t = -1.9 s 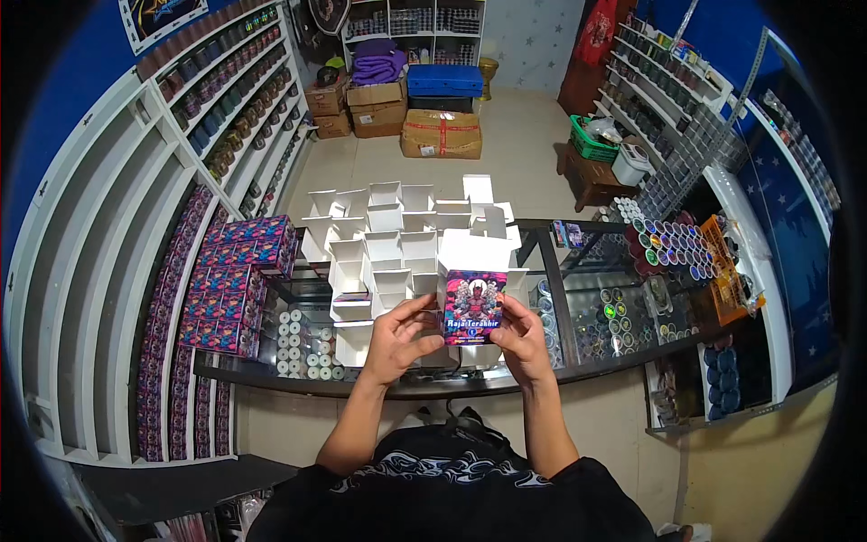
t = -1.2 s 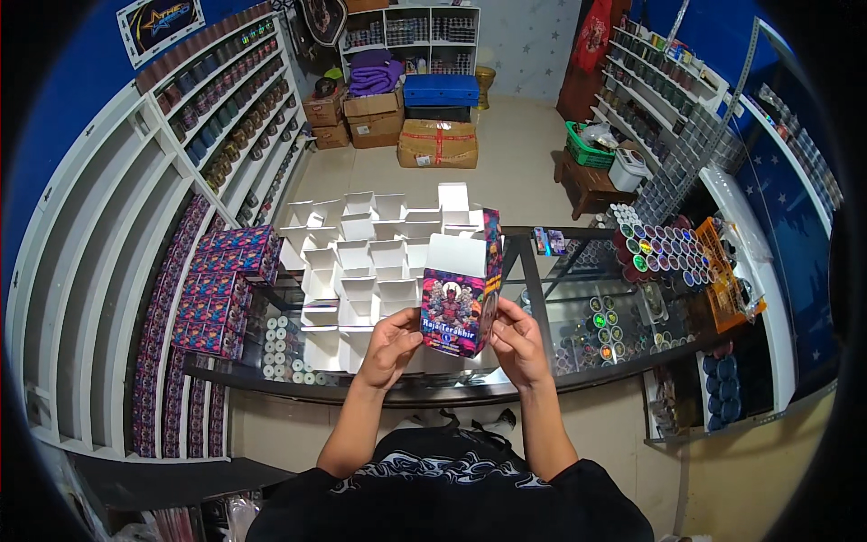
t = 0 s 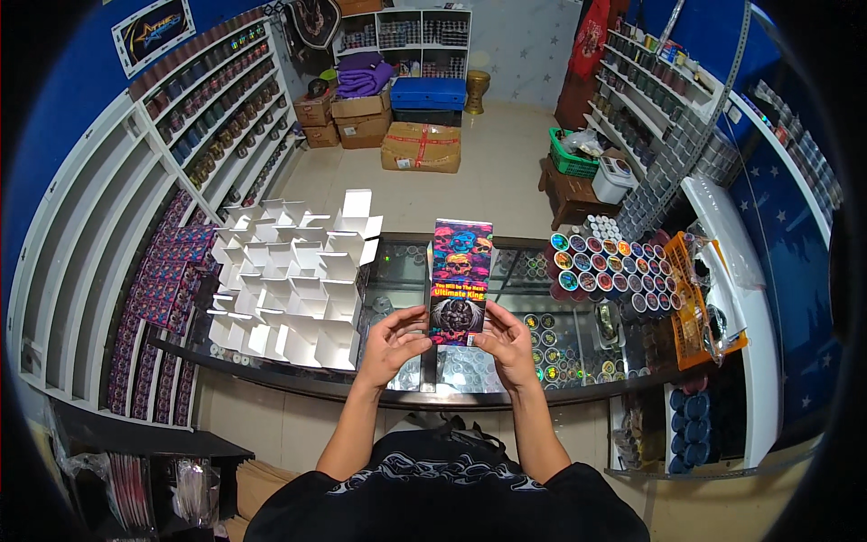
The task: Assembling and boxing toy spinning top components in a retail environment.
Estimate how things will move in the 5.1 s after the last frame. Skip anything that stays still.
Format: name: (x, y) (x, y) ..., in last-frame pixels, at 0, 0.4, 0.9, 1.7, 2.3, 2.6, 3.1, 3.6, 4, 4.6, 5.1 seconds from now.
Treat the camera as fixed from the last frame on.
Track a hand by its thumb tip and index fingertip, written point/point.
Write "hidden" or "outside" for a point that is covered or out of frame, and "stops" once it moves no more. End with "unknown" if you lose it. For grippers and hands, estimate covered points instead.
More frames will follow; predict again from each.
colorful printed carton with white interior: (458, 309) (436, 300) (430, 313) (469, 310) (468, 307) (460, 307) stops
left hand: (428, 343)/(425, 309) (420, 333)/(408, 303) (404, 334)/(402, 301) (442, 332)/(438, 303) (433, 318)/(434, 302) (432, 321)/(433, 305) (432, 322)/(435, 304) (429, 323)/(432, 310) (429, 324)/(434, 311) (436, 343)/(434, 318) (436, 347)/(432, 297)
right hand: (473, 339)/(480, 300) (439, 337)/(468, 297) (452, 339)/(461, 302) (493, 337)/(489, 298) (492, 334)/(494, 298) (486, 336)/(491, 300) (486, 327)/(486, 306) (485, 326)/(485, 313) (493, 323)/(489, 313) (488, 338)/(489, 310) (476, 352)/(485, 305)

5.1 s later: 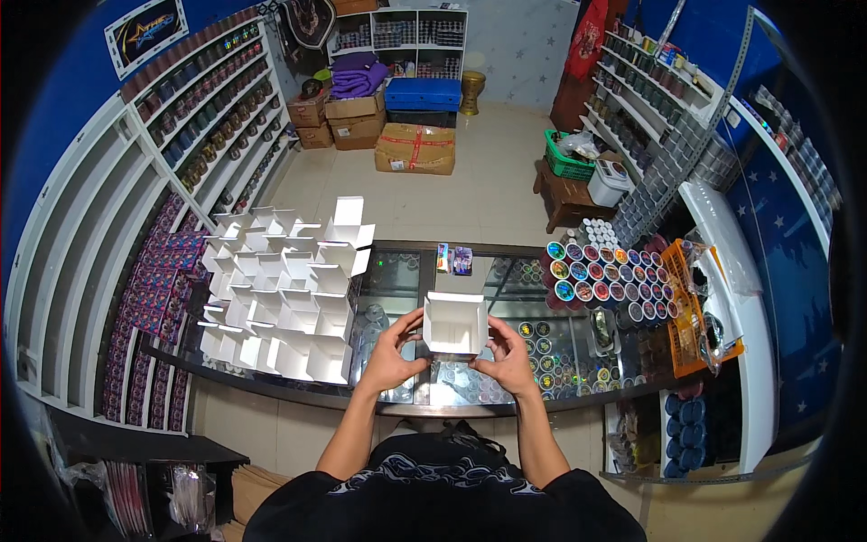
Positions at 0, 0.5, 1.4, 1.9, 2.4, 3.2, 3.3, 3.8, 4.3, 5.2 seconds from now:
left hand: (429, 361)/(425, 310) (431, 342)/(432, 301) (426, 317)/(420, 303) (421, 314)/(415, 302) (434, 318)/(430, 316) (434, 304)/(431, 308) (434, 302)/(431, 306) (436, 304)/(429, 309) (437, 316)/(429, 327) (437, 318)/(430, 321)
right hand: (470, 366)/(479, 318) (465, 345)/(470, 304) (475, 321)/(489, 303) (480, 320)/(482, 315) (469, 320)/(471, 317) (467, 303)/(472, 309) (466, 304)/(471, 309) (463, 309)/(473, 314) (462, 315)/(470, 328) (466, 321)/(475, 323)

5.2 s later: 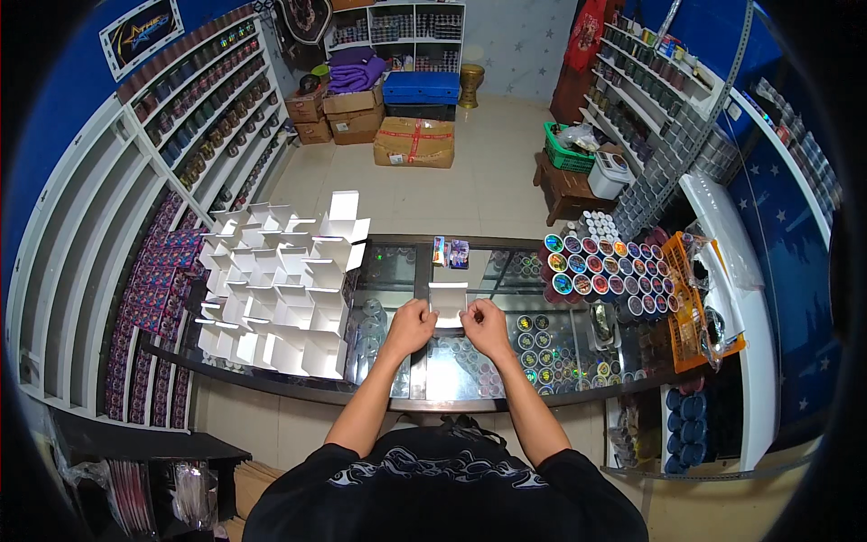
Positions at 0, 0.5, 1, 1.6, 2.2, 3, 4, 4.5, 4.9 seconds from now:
colorful printed carton with white interior: (448, 309) (449, 311) (448, 316) (448, 319) (447, 322) (450, 325) (449, 327) (448, 325) (449, 319)
left hand: (433, 312)/(426, 315) (437, 315)/(434, 291) (434, 306)/(433, 296) (441, 305)/(441, 304) (440, 306)/(440, 298) (426, 322)/(438, 305) (435, 356)/(429, 327) (438, 352)/(431, 320) (438, 345)/(430, 316)
right hand: (463, 315)/(473, 316) (464, 317)/(465, 292) (465, 305)/(463, 301) (459, 305)/(457, 302) (464, 306)/(456, 302) (477, 319)/(462, 302) (459, 354)/(468, 325) (459, 352)/(469, 324) (459, 347)/(468, 319)

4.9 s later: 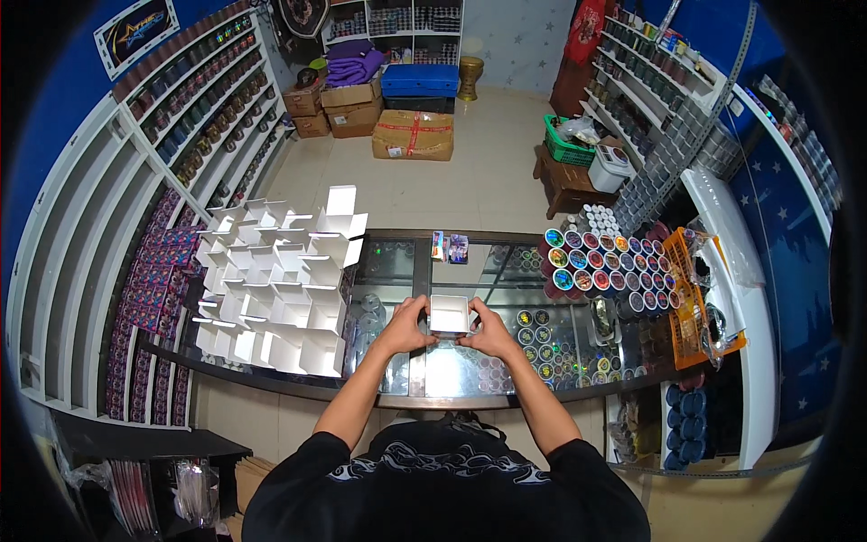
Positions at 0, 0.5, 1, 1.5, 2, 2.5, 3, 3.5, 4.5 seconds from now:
gray thread spool with holographic cap: (634, 304) (634, 304) (634, 304) (634, 304) (634, 306) (627, 311) (531, 352) (436, 369) (479, 346)
left hand: (437, 341)/(429, 312) (439, 336)/(429, 309) (408, 345)/(391, 322) (403, 354)/(398, 346) (409, 359)/(405, 352) (404, 362)/(400, 356) (414, 368)/(412, 360) (427, 383)/(425, 358) (449, 347)/(447, 301)
right hand: (458, 343)/(468, 315) (459, 337)/(468, 312) (502, 347)/(511, 334) (576, 337)/(583, 337) (621, 309)/(645, 314) (613, 310)/(634, 314) (511, 358)/(538, 340) (446, 383)/(452, 356) (484, 350)/(498, 314)

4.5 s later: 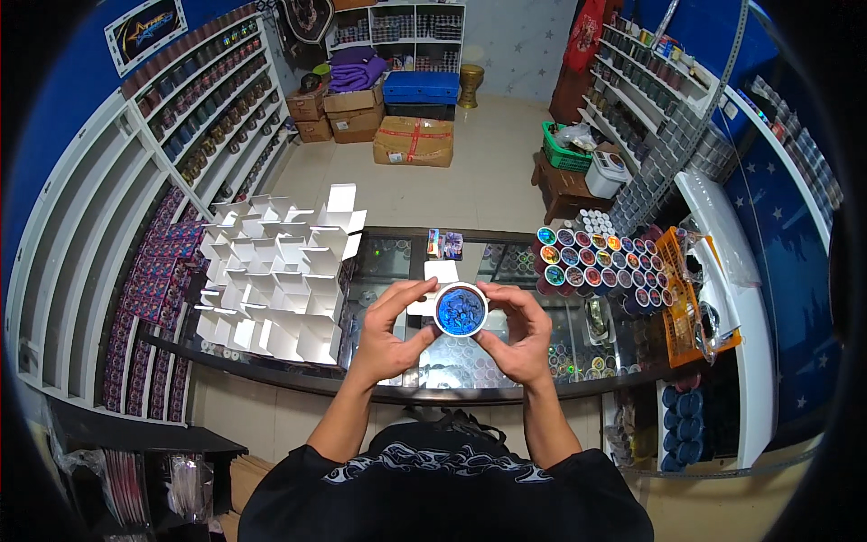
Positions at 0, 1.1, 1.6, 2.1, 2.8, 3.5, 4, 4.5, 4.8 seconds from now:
gray thread spool with holographic cap: (461, 310) (476, 303) (469, 297) (465, 281) (454, 274) (454, 265) (443, 281) stops
left hand: (440, 329)/(437, 284) (446, 325)/(448, 295) (440, 321)/(444, 294) (444, 320)/(443, 271) (438, 314)/(434, 259) (440, 314)/(432, 259) stops
right hand: (472, 332)/(486, 296) (475, 334)/(497, 283) (481, 327)/(495, 291) (480, 314)/(498, 277) (482, 313)/(488, 253) (469, 306)/(484, 254) (464, 318)/(469, 262) (461, 320)/(469, 268) (468, 316)/(474, 264)

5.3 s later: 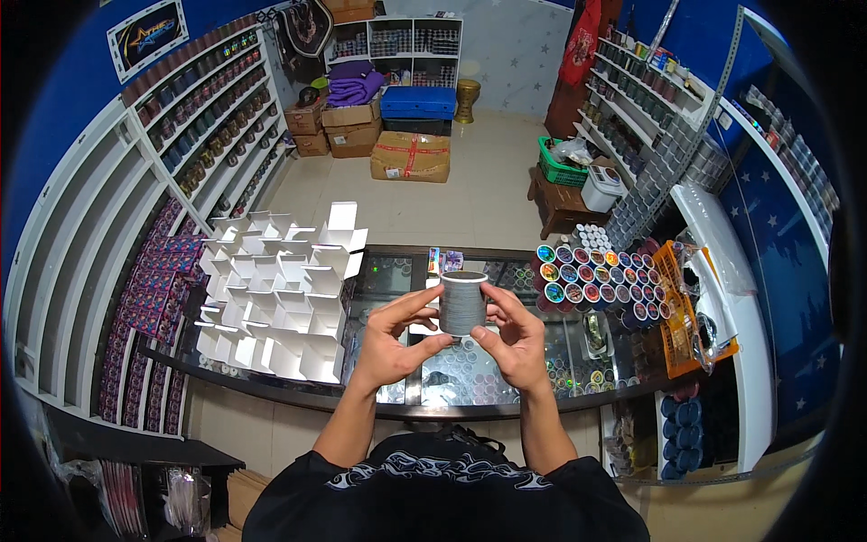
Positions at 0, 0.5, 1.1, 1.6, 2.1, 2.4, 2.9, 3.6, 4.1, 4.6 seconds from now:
left hand: (446, 338)/(442, 290) (449, 341)/(443, 287) (446, 342)/(437, 287) (443, 346)/(437, 292) (440, 348)/(433, 293) (439, 346)/(433, 292) (432, 349)/(433, 292) (430, 340)/(432, 298) (429, 323)/(432, 303) (436, 320)/(440, 298)
right hand: (474, 334)/(482, 284) (473, 338)/(481, 287) (470, 343)/(483, 288) (473, 341)/(485, 288) (473, 343)/(483, 291) (471, 344)/(482, 290) (479, 348)/(484, 298) (489, 338)/(490, 301) stops

